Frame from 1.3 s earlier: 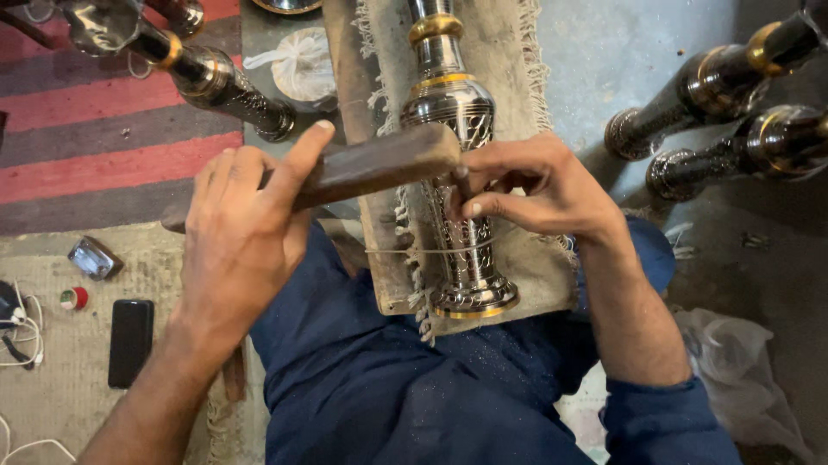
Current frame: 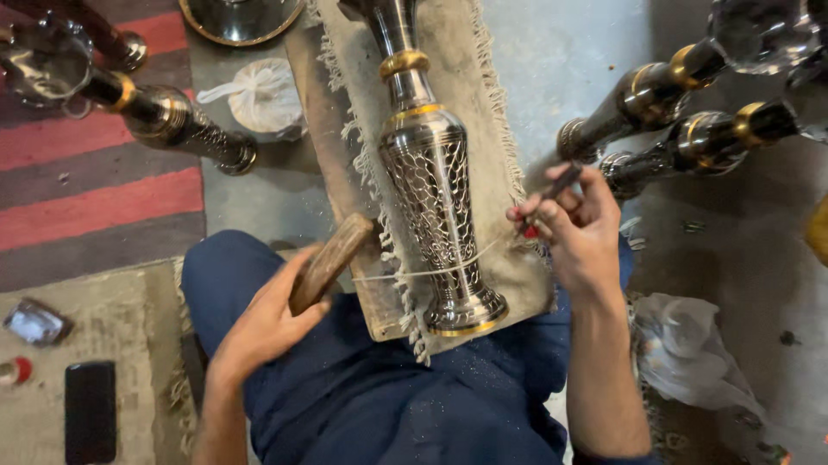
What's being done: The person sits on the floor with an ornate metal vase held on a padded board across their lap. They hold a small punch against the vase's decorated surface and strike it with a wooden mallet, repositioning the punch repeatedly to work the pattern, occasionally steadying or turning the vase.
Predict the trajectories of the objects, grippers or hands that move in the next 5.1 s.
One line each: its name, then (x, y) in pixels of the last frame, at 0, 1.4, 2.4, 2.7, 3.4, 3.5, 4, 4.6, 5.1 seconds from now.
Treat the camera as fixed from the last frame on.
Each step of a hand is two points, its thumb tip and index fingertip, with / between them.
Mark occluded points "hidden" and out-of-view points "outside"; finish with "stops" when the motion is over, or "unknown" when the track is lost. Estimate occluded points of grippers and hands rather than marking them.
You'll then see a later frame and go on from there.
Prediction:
wooden mallet stick: (317, 278) (337, 265) (325, 178) (339, 166) (321, 174) (328, 166) (324, 144) (336, 146) (346, 152)
small metal punch: (549, 196) (491, 201) (492, 196) (494, 193) (494, 194) (495, 194) (491, 195) (487, 198) (490, 187)
left hand: (326, 300)/(319, 240) (344, 299)/(338, 259) (321, 202)/(347, 122) (317, 187)/(343, 121) (331, 186)/(330, 107) (328, 176)/(339, 109) (334, 180)/(338, 106) (335, 171)/(349, 104) (332, 192)/(349, 105)
right hand: (542, 204)/(554, 179) (489, 215)/(492, 174) (483, 208)/(497, 163) (488, 206)/(498, 166) (491, 210)/(494, 168) (492, 210)/(496, 171) (490, 209)/(492, 170) (488, 211)/(483, 170) (487, 202)/(491, 161)

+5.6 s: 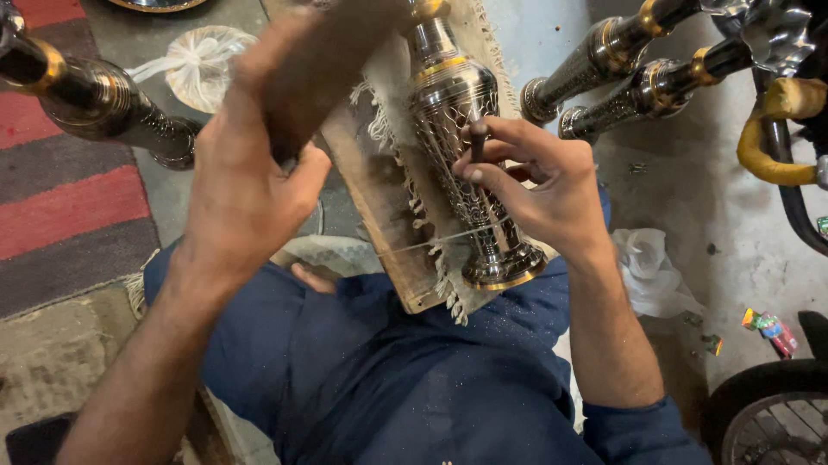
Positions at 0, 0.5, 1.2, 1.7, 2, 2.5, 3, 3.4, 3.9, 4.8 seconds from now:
wooden mallet stick: (304, 88) (322, 231) (326, 266) (318, 254) (313, 253) (325, 219) (314, 207) (304, 199) (325, 203) (313, 201)
small metal punch: (476, 151) (568, 141) (507, 126) (446, 149) (438, 150) (427, 150) (430, 154) (432, 156) (441, 162) (437, 163)
left hand: (318, 145)/(331, 45) (331, 271)/(318, 204) (468, 275)/(524, 249) (340, 263)/(298, 213) (346, 281)/(316, 250) (340, 247)/(296, 175) (325, 236)/(300, 158) (319, 234)/(301, 151) (311, 240)/(309, 156) (310, 229)/(295, 149)
right hand: (475, 171)/(471, 125) (560, 149)/(569, 117) (506, 141)/(500, 98) (459, 163)/(431, 121) (449, 165)/(421, 124) (445, 170)/(413, 131) (443, 174)/(416, 138) (450, 175)/(421, 140) (454, 181)/(428, 155) (455, 176)/(422, 151)

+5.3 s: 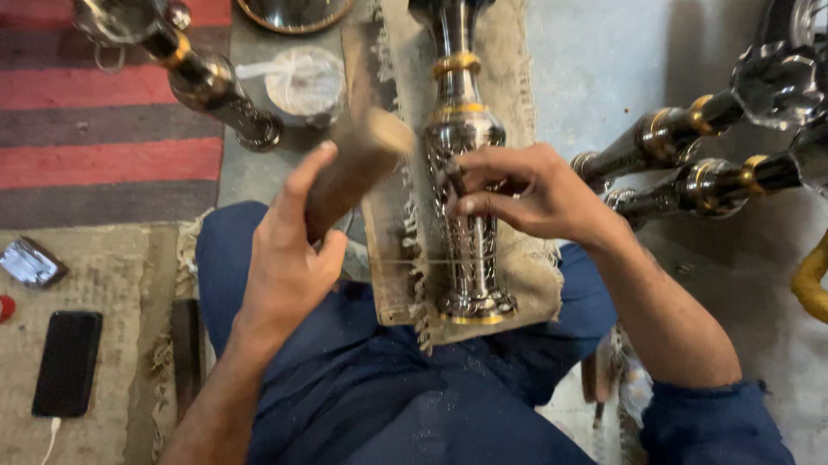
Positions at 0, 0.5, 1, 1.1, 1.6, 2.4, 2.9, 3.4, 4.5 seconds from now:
wooden mallet stick: (336, 194) (344, 210) (321, 248) (318, 239) (329, 221) (330, 211) (341, 203) (340, 202) (309, 201)
small metal punch: (457, 185) (449, 199) (446, 189) (442, 188) stops
left hand: (335, 229)/(322, 149) (325, 232)/(324, 178) (376, 281)/(344, 225) (369, 278)/(341, 232) (350, 254)/(311, 190) (345, 246)/(319, 187) (345, 236)/(313, 168) (339, 233)/(319, 167) (341, 231)/(322, 163)
right hand: (466, 209)/(445, 166) (463, 216)/(436, 187) (458, 211)/(438, 171) (455, 208)/(436, 167) (455, 206)/(434, 166) stops

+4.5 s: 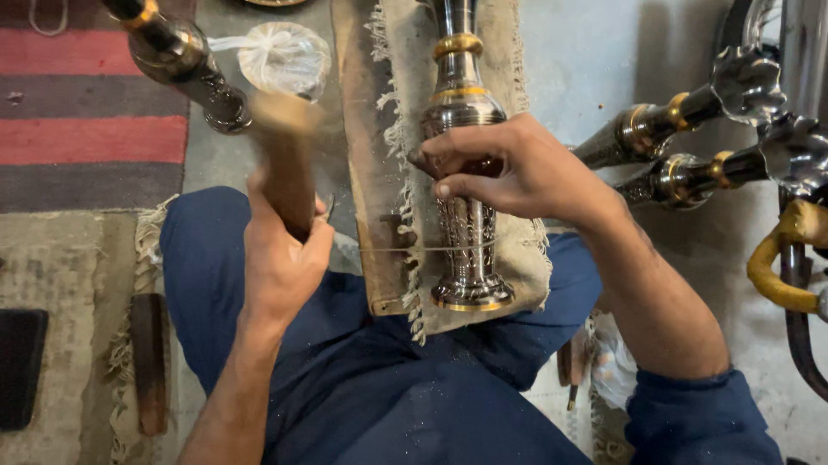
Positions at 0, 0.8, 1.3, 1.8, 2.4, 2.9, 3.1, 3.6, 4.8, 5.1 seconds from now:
wooden mallet stick: (292, 187) (316, 191) (279, 237) (307, 184) (310, 150) (332, 162) (334, 164) (329, 155) (303, 140) (319, 163)
small metal punch: (430, 171) (433, 172) (456, 160) (446, 165) (440, 164) (441, 171) (444, 174) (446, 173) (445, 163) (438, 169)
left hand: (324, 220)/(308, 147) (307, 226)/(301, 153) (357, 271)/(328, 216) (299, 224)/(290, 149) (307, 201)/(310, 108) (299, 187)/(330, 115) (302, 190)/(323, 118) (301, 184)/(324, 99) (308, 188)/(294, 97) (287, 197)/(312, 114)
right hand: (441, 191)/(422, 150) (446, 191)/(427, 153) (461, 183)/(447, 134) (450, 190)/(440, 139) (446, 190)/(439, 140) (447, 191)/(436, 152) (448, 194)/(434, 155) (453, 194)/(441, 153) (450, 182)/(442, 137) (445, 188)/(429, 141)

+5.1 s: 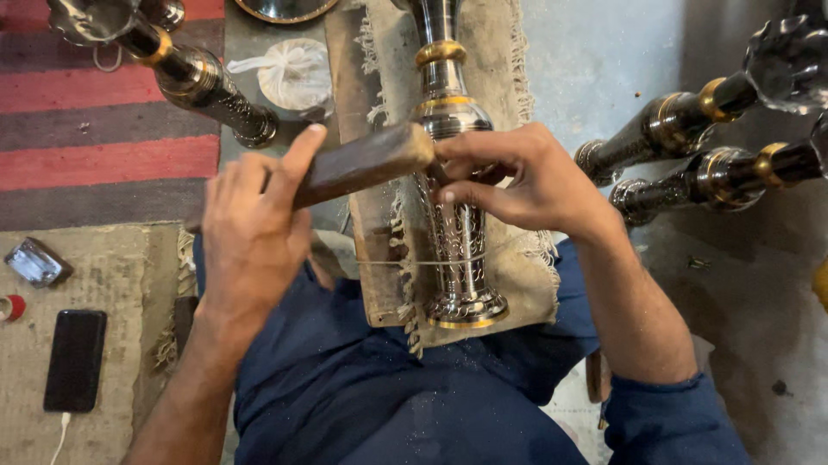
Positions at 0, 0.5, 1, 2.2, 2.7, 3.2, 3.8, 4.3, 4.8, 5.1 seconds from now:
wooden mallet stick: (321, 176) (245, 181) (307, 168) (322, 143) (321, 123) (324, 136) (323, 130) (334, 152) (322, 163) (283, 209)
small metal punch: (441, 177) (490, 157) (471, 163) (471, 162) (468, 161) (469, 164) (465, 152) (452, 164) (447, 156) (464, 158)
left hand: (296, 209)/(307, 130) (323, 224)/(279, 152) (341, 231)/(323, 168) (306, 169)/(336, 90) (315, 168)/(338, 87) (309, 161)/(346, 81) (316, 179)/(320, 85) (309, 191)/(325, 106) (301, 200)/(322, 117) (318, 257)/(298, 197)
right hand: (449, 196)/(430, 149) (484, 178)/(484, 140) (472, 185)/(475, 137) (466, 190)/(472, 136) (467, 189)/(466, 137) (471, 188)/(471, 135) (465, 177)/(463, 131) (454, 184)/(447, 139) (456, 183)/(450, 141) (470, 183)/(455, 139)

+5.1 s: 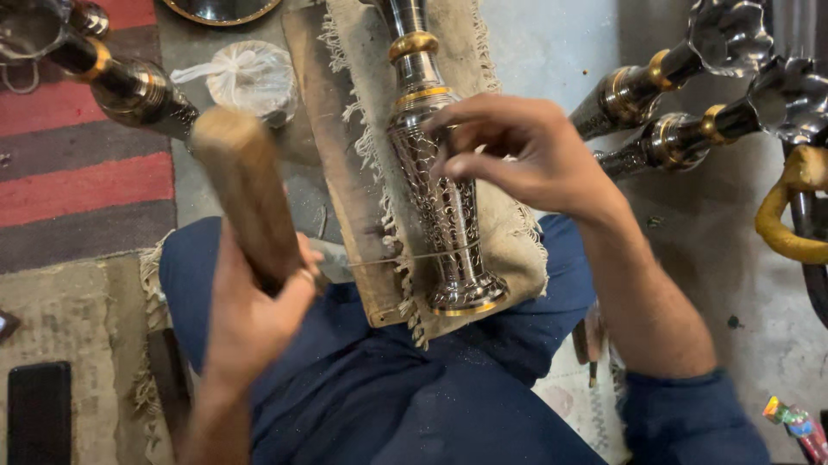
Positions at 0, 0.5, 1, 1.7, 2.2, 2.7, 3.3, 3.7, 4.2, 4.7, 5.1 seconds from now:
wooden mallet stick: (261, 222) (288, 248) (285, 231) (288, 215) (318, 212) (295, 215) (299, 214) (327, 210) (339, 243) (329, 248) (312, 247)
small metal punch: (444, 147) (391, 168) (387, 162) (393, 163) (405, 167) (406, 170) (414, 166) (410, 160) (400, 177) (405, 183) (399, 177)
left hand: (306, 267)/(276, 207) (341, 282)/(300, 237) (324, 251)/(275, 214) (318, 243)/(279, 180) (315, 241)/(287, 177) (311, 238)/(282, 175) (318, 238)/(294, 169) (339, 240)/(302, 176) (370, 271)/(316, 222) (353, 267)/(301, 217) (348, 265)/(286, 232)
right hand: (452, 172)/(433, 129) (413, 190)/(375, 155) (407, 184)/(379, 148) (416, 185)/(382, 144) (423, 189)/(383, 151) (430, 186)/(392, 156) (436, 184)/(401, 153) (429, 175)/(389, 149) (421, 190)/(379, 165) (430, 197)/(388, 173) (422, 192)/(384, 164)

